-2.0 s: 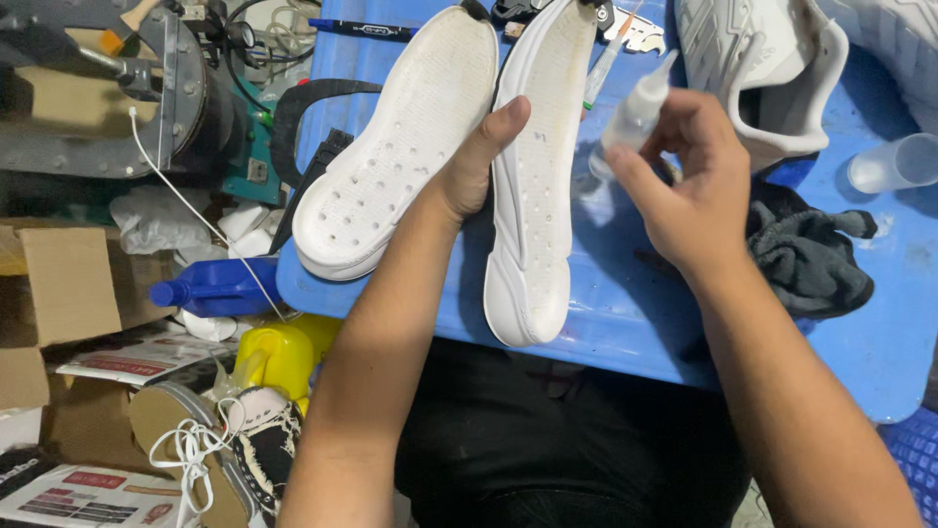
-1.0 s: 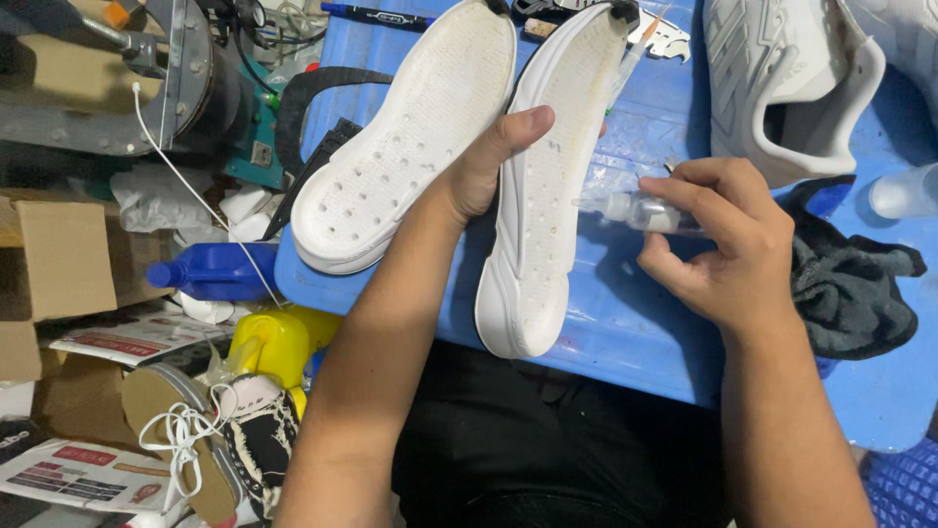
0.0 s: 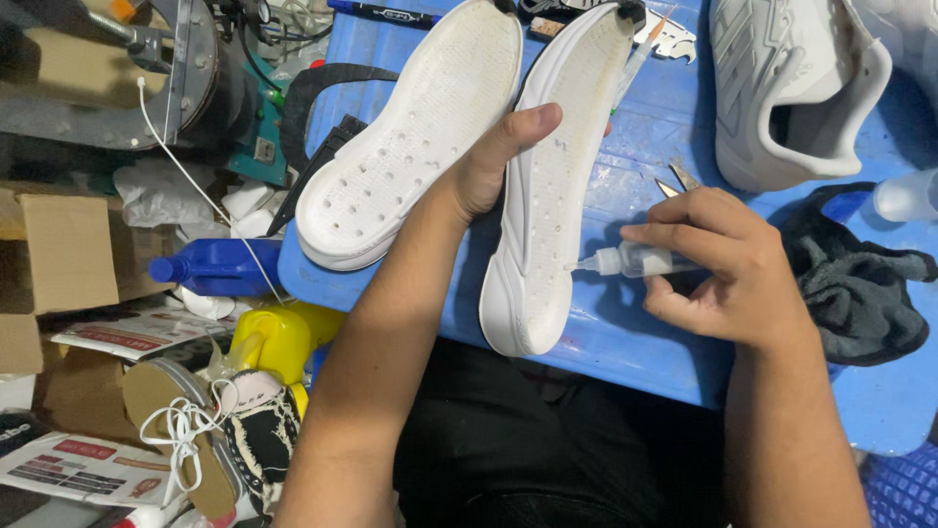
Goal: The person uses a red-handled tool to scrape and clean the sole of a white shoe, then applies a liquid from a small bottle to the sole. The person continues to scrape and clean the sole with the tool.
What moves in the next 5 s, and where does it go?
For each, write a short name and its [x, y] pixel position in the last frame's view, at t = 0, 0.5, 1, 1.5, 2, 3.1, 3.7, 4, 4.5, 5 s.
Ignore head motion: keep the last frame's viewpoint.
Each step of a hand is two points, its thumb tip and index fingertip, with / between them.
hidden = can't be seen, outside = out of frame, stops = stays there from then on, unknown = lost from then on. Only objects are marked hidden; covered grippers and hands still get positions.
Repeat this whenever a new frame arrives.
small clear squeeze bottle: [642, 260] [694, 165] [690, 60] [663, 73] stops
thin metal scraping blade: [675, 282] [675, 282] [675, 282] [675, 282] [663, 277] [612, 215] [605, 247] [604, 262] [605, 250] [609, 237]
right hand: [650, 281]/[632, 232] [668, 186]/[710, 147] [679, 84]/[770, 11] [655, 113]/[743, 30] [681, 297]/[685, 269] [613, 225]/[616, 205] [614, 261]/[609, 239] [617, 270]/[613, 253] [617, 264]/[614, 242] [621, 247]/[622, 230]

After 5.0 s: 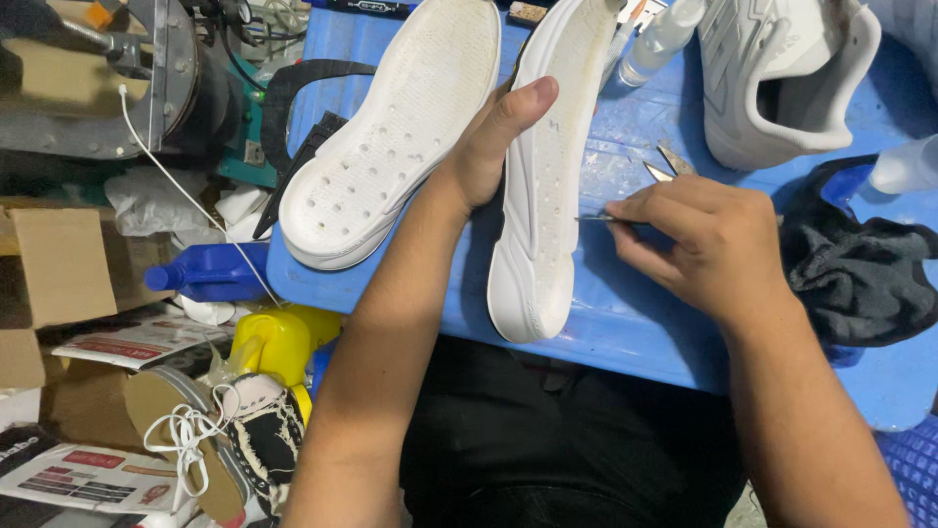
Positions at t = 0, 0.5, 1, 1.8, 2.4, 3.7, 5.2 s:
white shoe sole: [545, 161] [542, 167] [541, 165] [540, 168] [529, 172] [525, 177] [530, 181]
thin metal scraping blade: [605, 217] [594, 242] [591, 253] [601, 217] [598, 183] [572, 262] [576, 257]
left hand: [543, 87]/[588, 108] [542, 95]/[583, 90] [538, 96]/[564, 63] [536, 102]/[576, 115] [536, 104]/[586, 118] [536, 112]/[581, 122] [534, 114]/[570, 87]
right hand: [619, 227]/[619, 210] [609, 256]/[606, 234] [606, 265]/[603, 244] [611, 230]/[612, 213] [607, 191]/[607, 175] [586, 274]/[584, 254] [595, 268]/[584, 247]

